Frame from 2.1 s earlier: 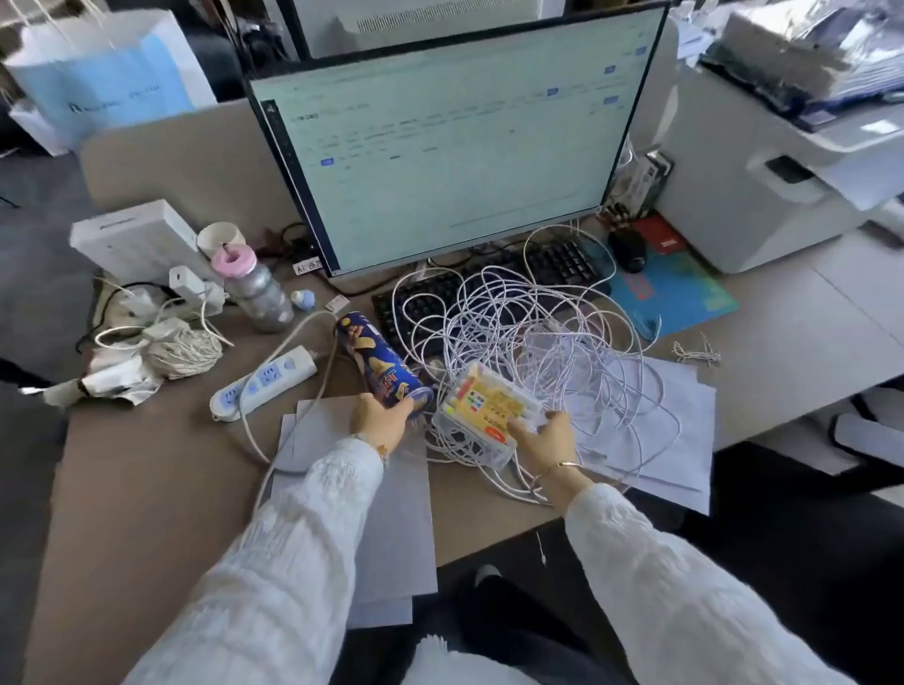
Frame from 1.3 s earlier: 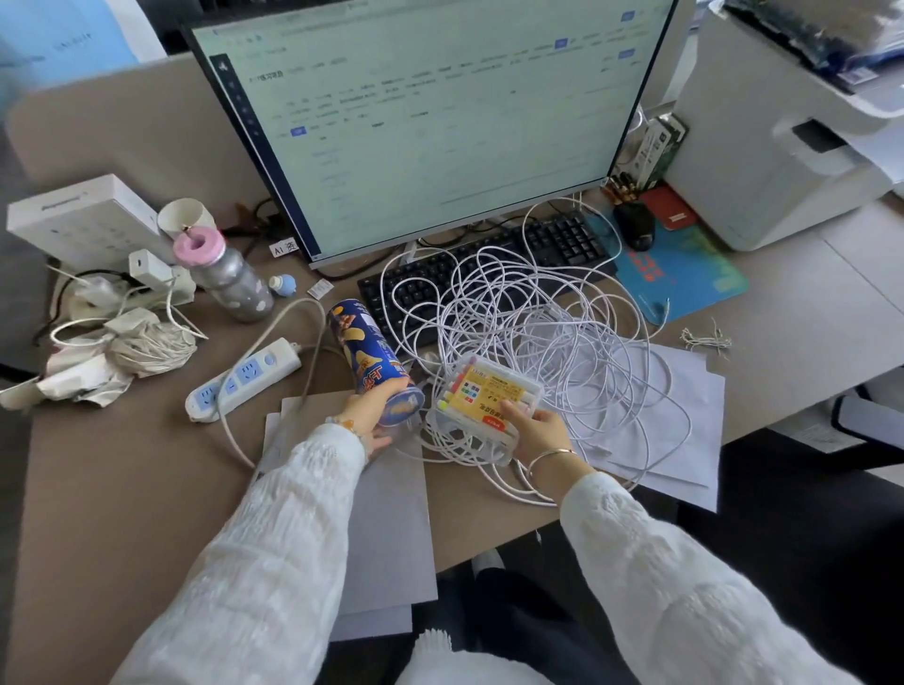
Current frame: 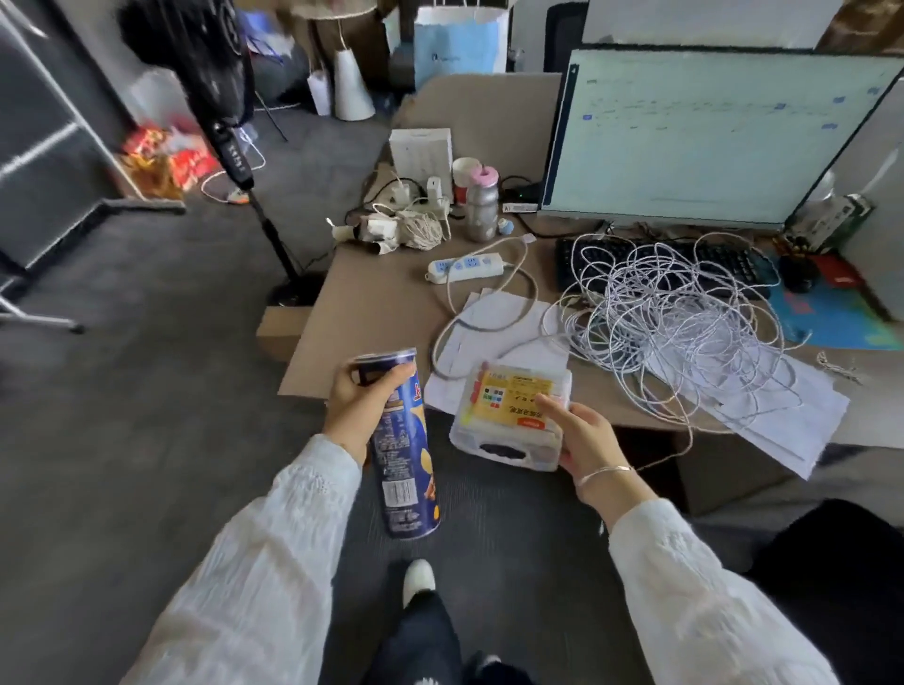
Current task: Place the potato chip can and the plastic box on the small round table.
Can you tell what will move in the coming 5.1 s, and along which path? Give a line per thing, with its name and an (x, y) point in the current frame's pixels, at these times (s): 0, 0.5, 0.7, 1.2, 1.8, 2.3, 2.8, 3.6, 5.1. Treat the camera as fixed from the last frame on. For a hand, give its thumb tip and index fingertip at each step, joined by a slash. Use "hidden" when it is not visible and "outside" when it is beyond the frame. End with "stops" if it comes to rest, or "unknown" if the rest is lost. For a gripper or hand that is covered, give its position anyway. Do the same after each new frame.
blue potato chip can: (403, 446) (67, 522) outside outside outside outside outside outside outside
clear plastic box with yellow label: (511, 414) (219, 440) (77, 435) outside outside outside (9, 67) outside outside
left hand: (414, 370)/(383, 369) (69, 429)/(60, 439) outside outside outside outside outside outside outside
right hand: (534, 398)/(533, 405) (249, 417)/(269, 418) (109, 415)/(135, 416) outside outside outside (35, 74)/(48, 83) (173, 4)/(180, 13) outside

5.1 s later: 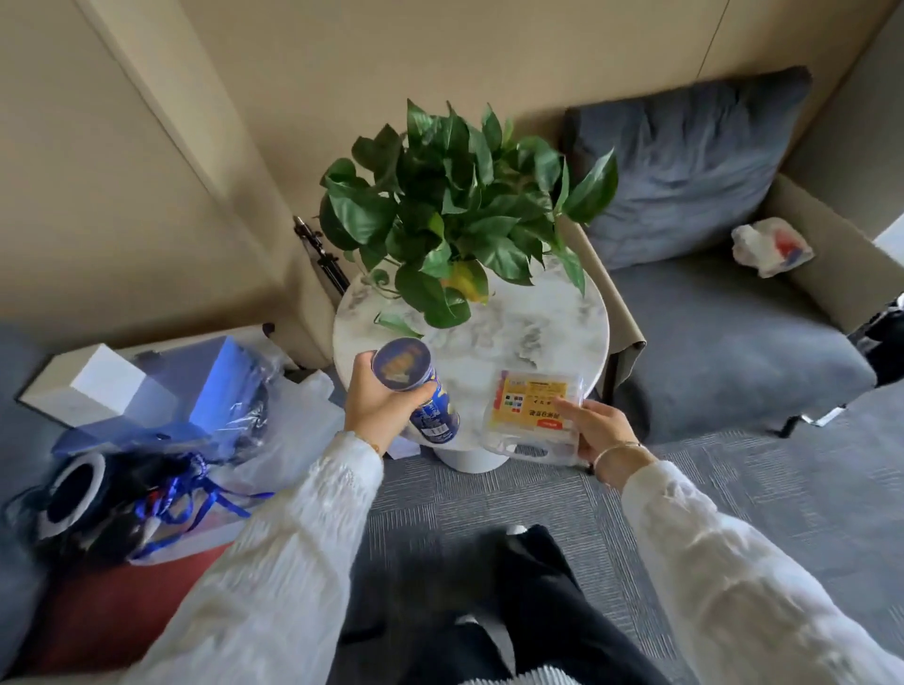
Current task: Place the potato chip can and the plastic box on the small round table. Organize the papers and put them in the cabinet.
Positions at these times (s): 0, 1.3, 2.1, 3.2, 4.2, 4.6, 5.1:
blue potato chip can: (421, 394) (436, 336) (441, 346) hidden hidden hidden hidden
clear plastic box with yellow label: (533, 415) (504, 369) (509, 369) hidden hidden hidden hidden
left hand: (435, 387)/(396, 363) (449, 363)/(424, 335) (589, 444)/(589, 436) unknown
right hand: (550, 406)/(553, 410) (527, 369)/(529, 374) (690, 471)/(704, 469) unknown

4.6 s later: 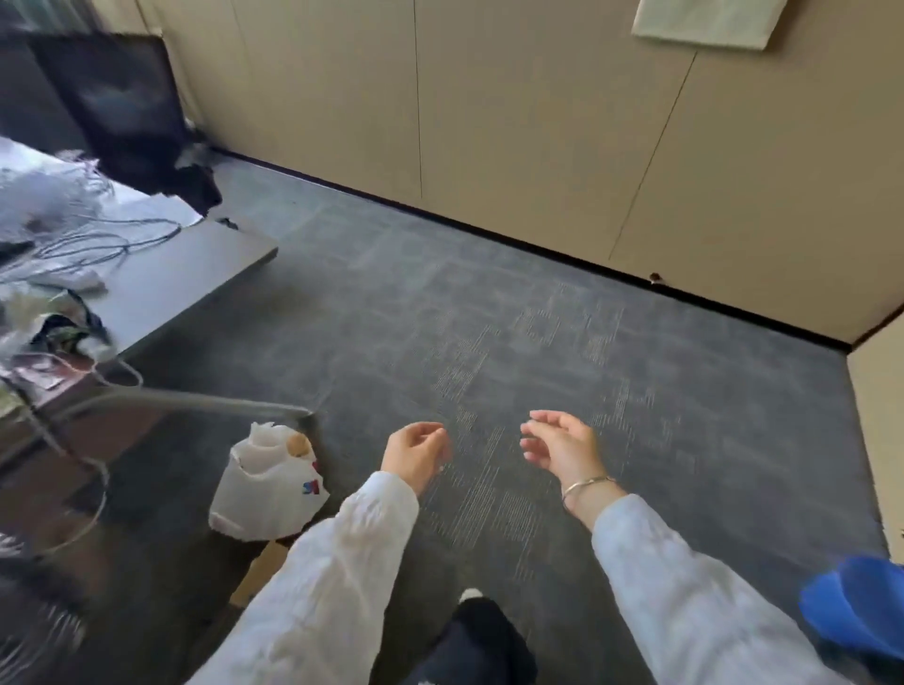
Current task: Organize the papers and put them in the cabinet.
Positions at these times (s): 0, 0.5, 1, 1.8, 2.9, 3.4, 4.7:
white paper sheets: (153, 216) (153, 216) (153, 216) (153, 216) (133, 191) (148, 171) (49, 172)
left hand: (441, 436)/(449, 434) (396, 257)/(397, 253) (312, 179)/(311, 180) (179, 179)/(169, 185) (163, 192)/(167, 201) (158, 187)/(173, 212) (43, 177)/(37, 178)
right hand: (528, 428)/(529, 418) (449, 240)/(447, 236) (337, 160)/(334, 159) (183, 157)/(182, 161) (149, 179)/(146, 179) (139, 142)/(137, 143) (77, 157)/(83, 161)

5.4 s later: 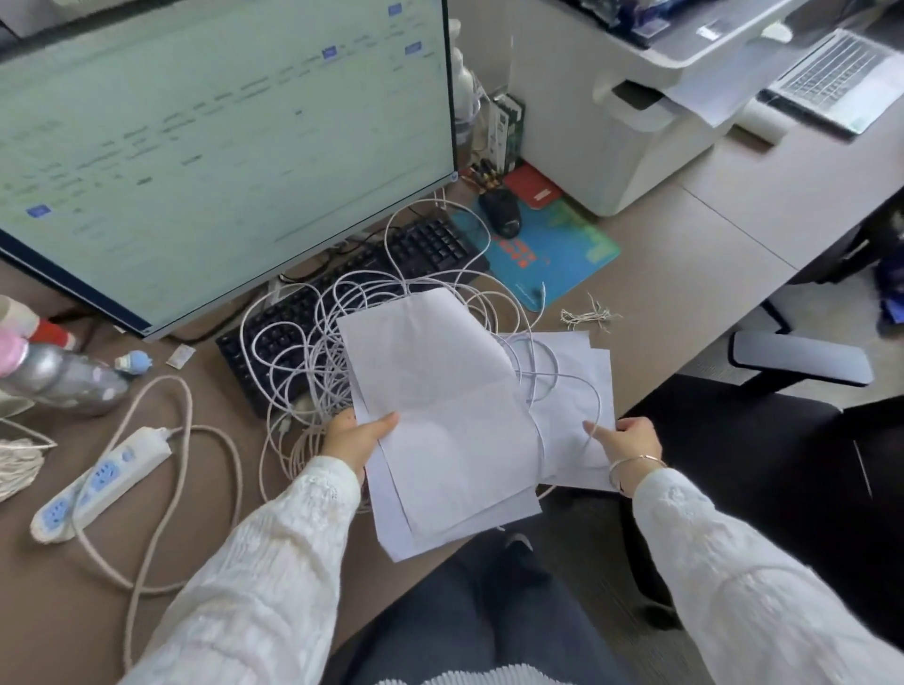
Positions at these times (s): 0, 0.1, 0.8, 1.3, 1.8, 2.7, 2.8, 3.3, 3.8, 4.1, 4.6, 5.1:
white paper sheets: (441, 417) (446, 414) (447, 403) (458, 375) (485, 313) (462, 398) (456, 401) (438, 399) (372, 415) hidden hidden hidden
white paper sheets: (565, 410) (570, 409) (590, 374) (636, 356) (775, 291) (524, 380) (510, 380) (448, 378) (388, 412) (308, 454) (242, 512) (255, 536)
left hand: (398, 419)/(391, 408) (409, 413)/(400, 404) (410, 404)/(401, 396) (421, 373)/(413, 365) (460, 327)/(444, 316) (441, 355)/(411, 388) (448, 359)/(410, 388) (410, 400)/(406, 398) (331, 450)/(324, 430) (237, 508)/(246, 503) (172, 600)/(140, 610) (186, 644)/(152, 646)
right hand: (583, 422)/(612, 431) (588, 418)/(607, 425) (651, 363)/(647, 375) (734, 326)/(720, 333) outside (584, 441)/(585, 447) (563, 446)/(568, 448) (538, 423)/(591, 418) (439, 402)/(438, 388) (376, 445)/(370, 432) (310, 544)/(293, 525) (310, 584)/(312, 543)

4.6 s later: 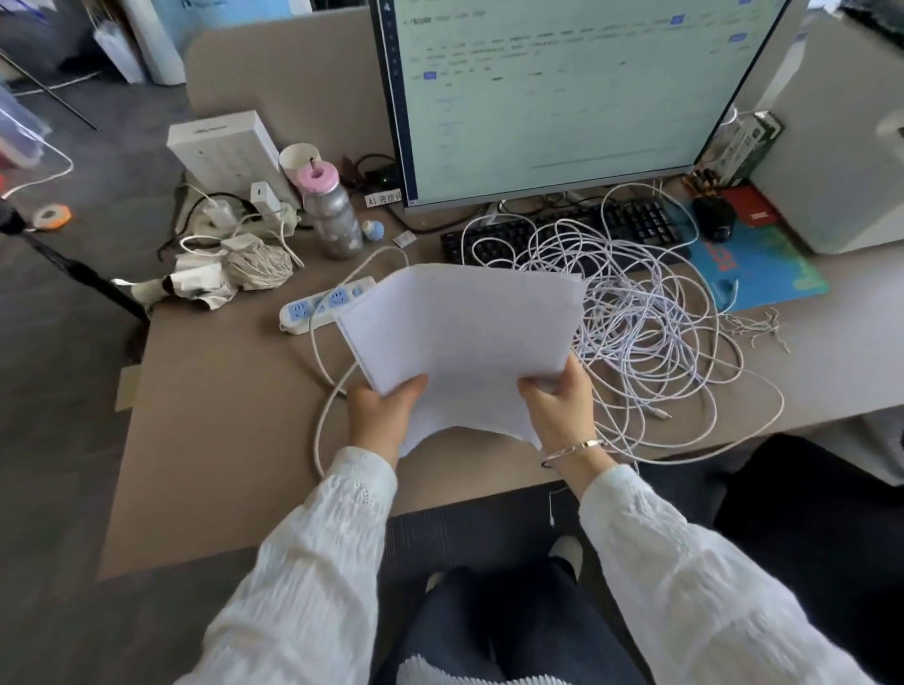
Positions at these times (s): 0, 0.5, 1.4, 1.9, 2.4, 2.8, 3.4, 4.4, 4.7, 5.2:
white paper sheets: (463, 350) (464, 375) (457, 374) (443, 419) (292, 568) outside outside outside outside outside
left hand: (425, 375)/(411, 368) (425, 410)/(412, 396) (409, 407)/(407, 393) (376, 424)/(384, 412) (203, 607)/(214, 580) outside outside outside outside outside
right hand: (528, 386)/(529, 361) (516, 416)/(535, 382) (514, 421)/(519, 405) (503, 449)/(504, 418) (372, 550)/(365, 543) outside outside outside outside outside

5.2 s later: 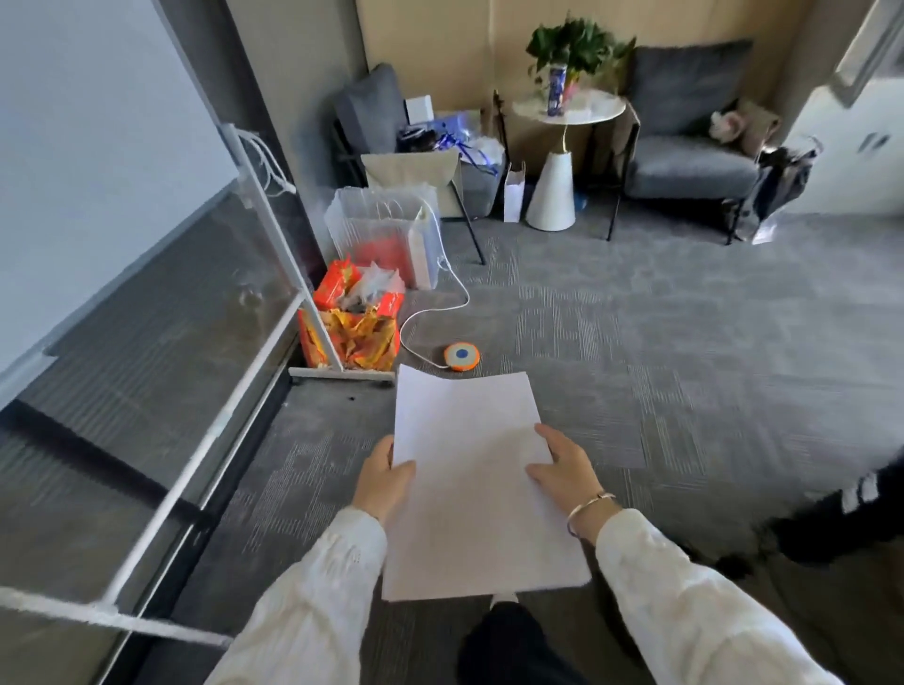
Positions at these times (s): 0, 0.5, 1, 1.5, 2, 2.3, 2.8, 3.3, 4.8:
white paper sheets: (476, 484) (519, 271) (596, 171) (705, 127) (816, 79) (890, 51) outside outside outside
left hand: (414, 469)/(418, 443) (477, 260)/(488, 243) (566, 158)/(580, 148) (676, 117)/(690, 110) (787, 72)/(801, 64) (861, 44)/(877, 33) outside outside outside
right hand: (534, 470)/(535, 427) (558, 266)/(565, 247) (629, 171)/(645, 160) (735, 124)/(751, 115) (849, 74)/(865, 64) outside outside outside outside

